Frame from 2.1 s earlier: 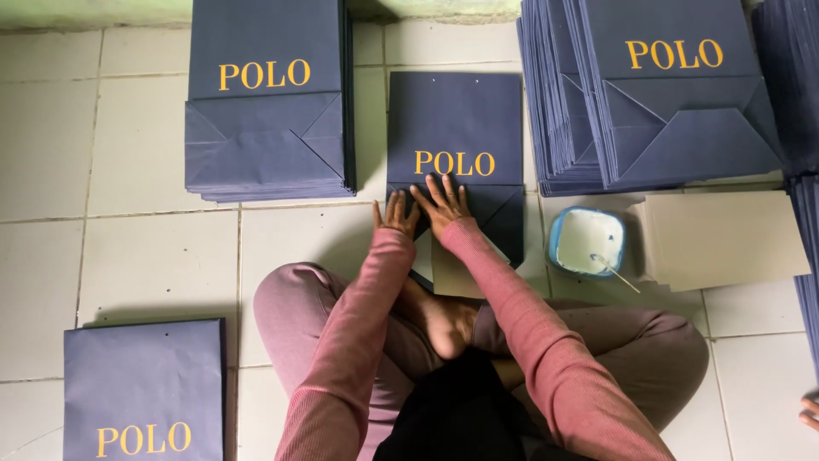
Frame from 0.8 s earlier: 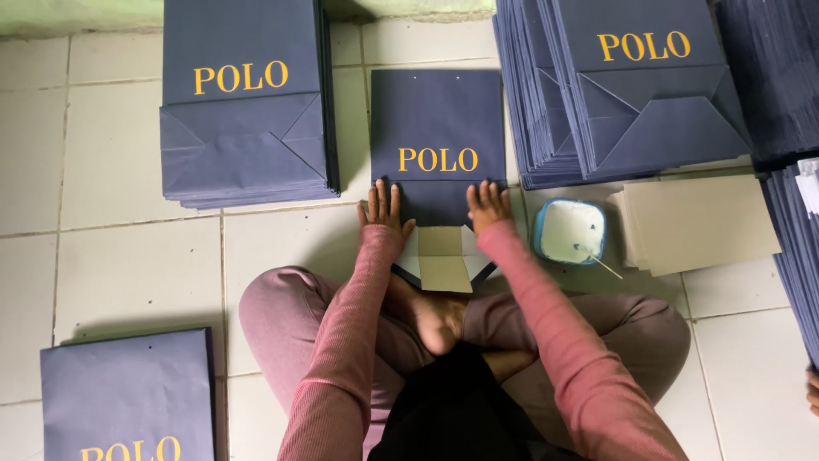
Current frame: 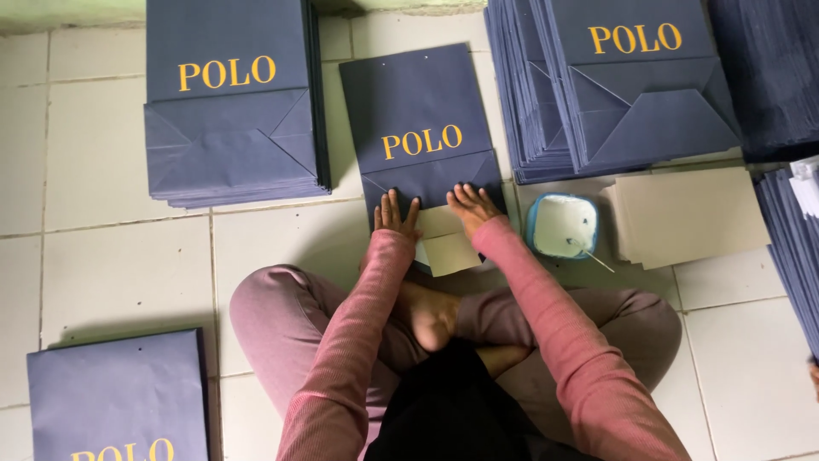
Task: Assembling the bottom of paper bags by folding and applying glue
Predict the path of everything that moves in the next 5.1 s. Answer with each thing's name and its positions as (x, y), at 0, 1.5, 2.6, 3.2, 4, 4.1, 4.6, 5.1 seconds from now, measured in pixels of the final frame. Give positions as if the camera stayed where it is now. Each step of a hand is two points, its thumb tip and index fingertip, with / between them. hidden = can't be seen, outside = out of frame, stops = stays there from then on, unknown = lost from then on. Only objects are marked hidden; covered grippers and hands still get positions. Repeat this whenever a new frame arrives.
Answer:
navy POLO paper bag: (425, 155) (423, 161) (420, 152) (425, 148) (441, 138) (441, 138) (432, 141) (429, 142)
thin glue applicator stick: (592, 256) (592, 256) (592, 256) (592, 256) (601, 260) (601, 260) (572, 269) (528, 231)
left hand: (419, 234)/(415, 201) (417, 244)/(417, 210) (395, 214)/(387, 188) (402, 235)/(406, 209) (478, 279)/(479, 269) (470, 272)/(468, 264) (451, 247)/(451, 249) (460, 249)/(452, 248)
right hand: (470, 221)/(449, 197) (447, 179)/(467, 159) (472, 219)/(458, 191) (459, 219)/(452, 192) (609, 267)/(609, 261) (600, 264)/(600, 259) (584, 279)/(583, 274) (542, 240)/(541, 232)

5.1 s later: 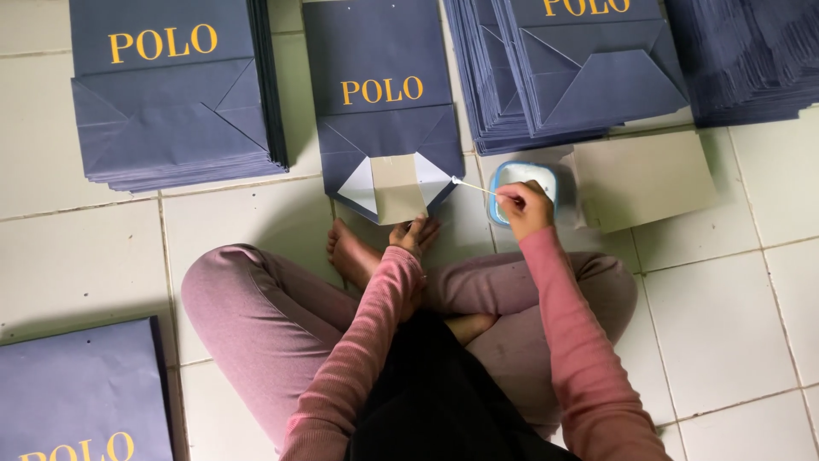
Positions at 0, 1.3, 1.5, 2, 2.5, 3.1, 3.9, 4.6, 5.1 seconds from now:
thin glue applicator stick: (480, 190) (470, 189) (454, 210) (460, 204) (471, 190) (471, 193) (457, 207) (469, 195) (455, 208)
right hand: (499, 200)/(497, 192) (486, 197)/(479, 194) (473, 216)/(466, 212) (479, 208)/(472, 205) (487, 198)/(481, 194) (488, 200)/(482, 197) (479, 209)/(473, 205) (487, 200)/(480, 197) (476, 210)/(469, 208)

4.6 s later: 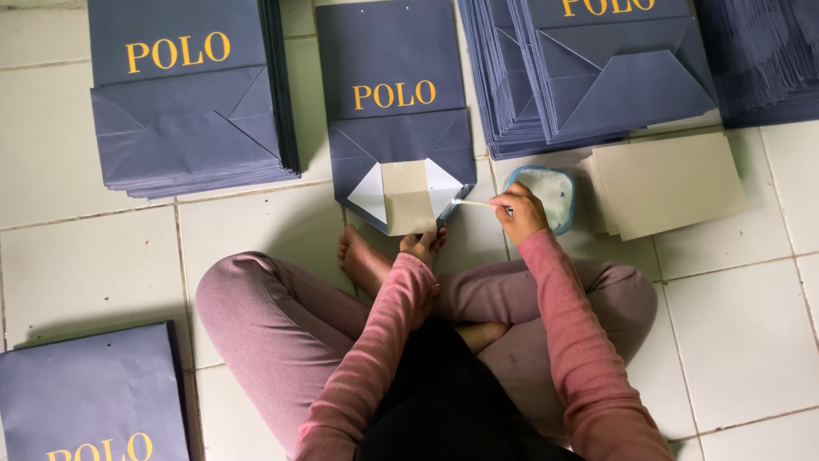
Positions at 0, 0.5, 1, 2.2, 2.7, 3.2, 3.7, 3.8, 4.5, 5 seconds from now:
thin glue applicator stick: (477, 204) (463, 218) (458, 224) (468, 215) (471, 210) (553, 173) (545, 199) (545, 196) (536, 224) (448, 214)
left hand: (434, 230)/(431, 228) (433, 230)/(431, 230) (431, 227)/(428, 229) (426, 226)/(424, 230) (427, 226)/(424, 229) (425, 224)/(422, 224) (401, 222)/(406, 224) (396, 222)/(395, 222) (387, 220)/(383, 216) (388, 222)/(386, 215)
right hand: (497, 208)/(489, 205) (485, 219)/(478, 217) (477, 227)/(471, 225) (488, 219)/(481, 217) (488, 215)/(481, 213) (569, 188)/(566, 178) (562, 207)/(557, 204) (565, 206)/(561, 201) (562, 233)/(558, 227) (469, 218)/(463, 212)

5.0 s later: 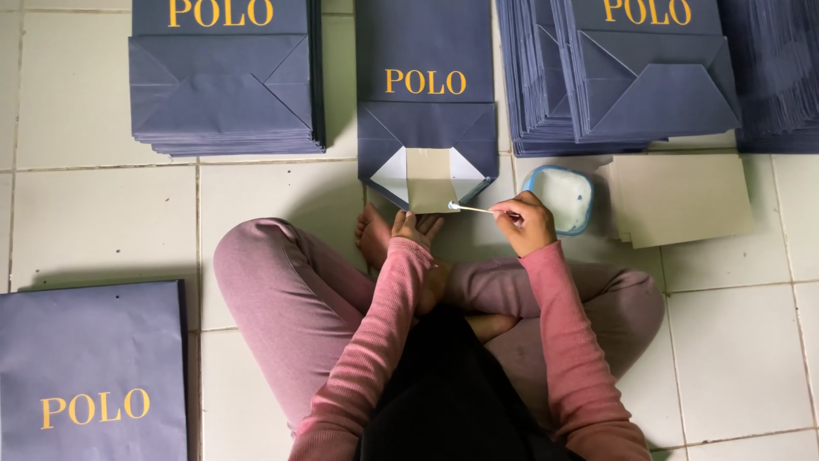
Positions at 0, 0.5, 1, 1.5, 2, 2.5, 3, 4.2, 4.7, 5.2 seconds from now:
thin glue applicator stick: (476, 209) (435, 205) (458, 208) (475, 208) (446, 209) (437, 205) (538, 183) (556, 216) (462, 208) (480, 207)
right hand: (496, 216)/(492, 209) (454, 209)/(450, 205) (479, 212)/(473, 208) (498, 211)/(492, 208) (470, 210)/(464, 207) (456, 211)/(451, 205) (557, 197)/(555, 186) (577, 225)/(574, 218) (482, 210)/(478, 205) (500, 209)/(496, 204)

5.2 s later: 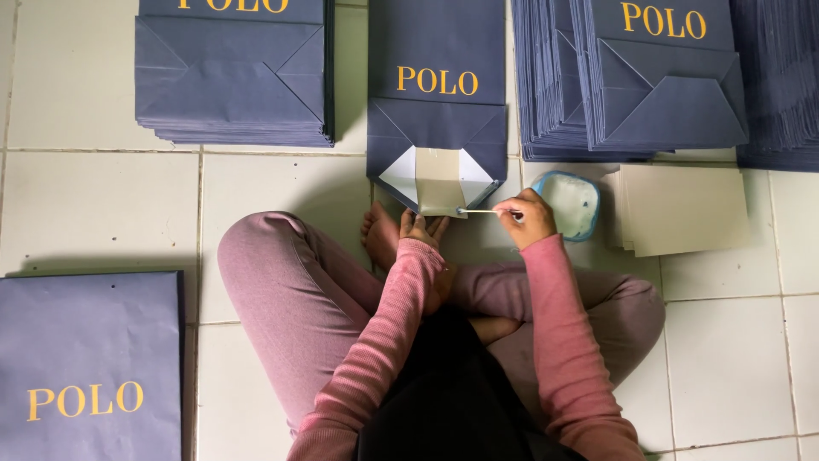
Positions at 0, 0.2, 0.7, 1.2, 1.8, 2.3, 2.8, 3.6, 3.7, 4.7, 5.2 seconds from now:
thin glue applicator stick: (482, 211) (469, 208) (482, 211) (455, 212) (454, 211) (573, 197) (576, 222) (520, 201) (474, 196) (406, 179) (418, 190)
left hand: (418, 215)/(410, 203) (418, 215)/(410, 204) (419, 217)/(411, 205) (417, 216)/(414, 204) (423, 218)/(415, 206) (423, 216)/(414, 207) (424, 215)/(412, 207) (430, 215)/(419, 205) (430, 215)/(420, 206) stops
right hand: (503, 214)/(498, 209) (489, 211)/(483, 206) (502, 214)/(497, 209) (476, 215)/(470, 210) (474, 212)/(468, 208) (593, 213)/(591, 204) (592, 234)/(591, 228) (544, 215)/(542, 207) (497, 202)/(493, 194) (423, 178)/(417, 178) (433, 191)/(428, 190)

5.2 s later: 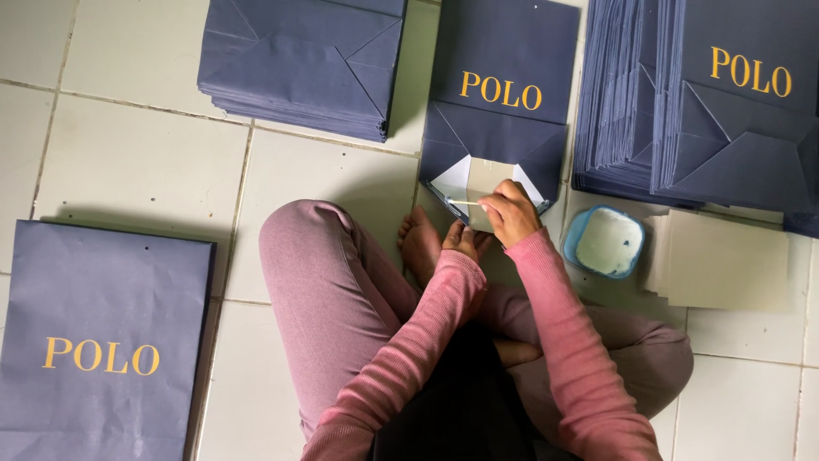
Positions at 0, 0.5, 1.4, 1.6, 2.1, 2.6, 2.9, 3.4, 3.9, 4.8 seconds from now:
thin glue applicator stick: (468, 202) (450, 185) (445, 183) (451, 192) (477, 217) (480, 221) (481, 222) (487, 232) (477, 221) (630, 278)
right hand: (484, 206)/(479, 204) (464, 186)/(459, 188) (460, 184)/(455, 185) (468, 190)/(460, 195) (495, 218)/(489, 219) (498, 226)/(493, 227) (497, 224)/(493, 225) (505, 235)/(501, 236) (493, 224)/(489, 226) (652, 291)/(648, 285)

